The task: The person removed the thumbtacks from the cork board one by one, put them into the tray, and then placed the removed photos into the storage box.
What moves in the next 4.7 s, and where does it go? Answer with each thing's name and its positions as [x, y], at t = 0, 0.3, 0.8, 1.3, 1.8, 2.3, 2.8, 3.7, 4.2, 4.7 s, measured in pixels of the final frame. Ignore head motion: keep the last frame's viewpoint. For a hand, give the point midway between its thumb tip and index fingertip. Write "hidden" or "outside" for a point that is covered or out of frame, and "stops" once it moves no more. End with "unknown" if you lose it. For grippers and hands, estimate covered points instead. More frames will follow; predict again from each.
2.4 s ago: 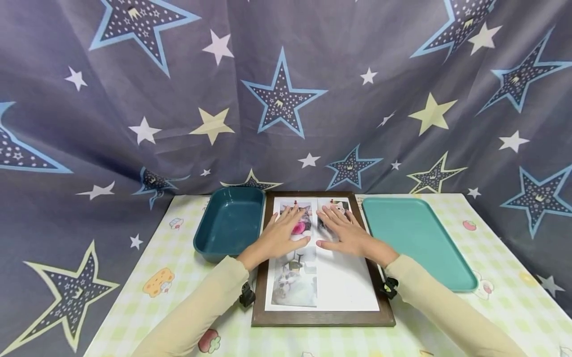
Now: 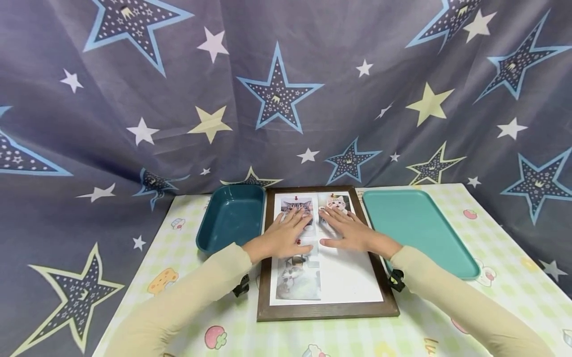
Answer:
left hand: [305, 228] [302, 217] [297, 193] [292, 190] [293, 201] [292, 213] [295, 217] stops
right hand: [313, 224] [313, 217] [305, 205] [302, 198] [299, 181] [299, 177] [296, 180] [292, 193] [292, 199] [290, 200]

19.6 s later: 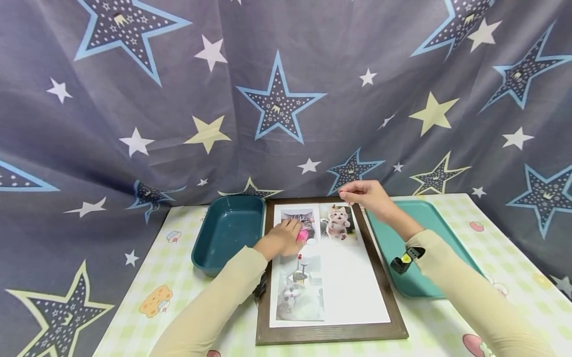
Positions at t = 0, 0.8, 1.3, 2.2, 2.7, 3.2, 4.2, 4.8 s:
red thumbtack: [341, 191] [389, 195] [397, 197] [398, 210] stops
right hand: [332, 193] [381, 193] [390, 195] [387, 210] stops

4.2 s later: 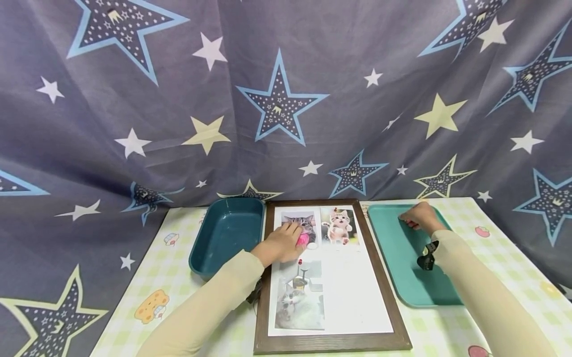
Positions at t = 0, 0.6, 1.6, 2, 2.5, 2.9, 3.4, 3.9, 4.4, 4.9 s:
right hand: [393, 219] [391, 217] [319, 205] [309, 206] [308, 208] [308, 209] [308, 211] [309, 210] [310, 208] [308, 216]

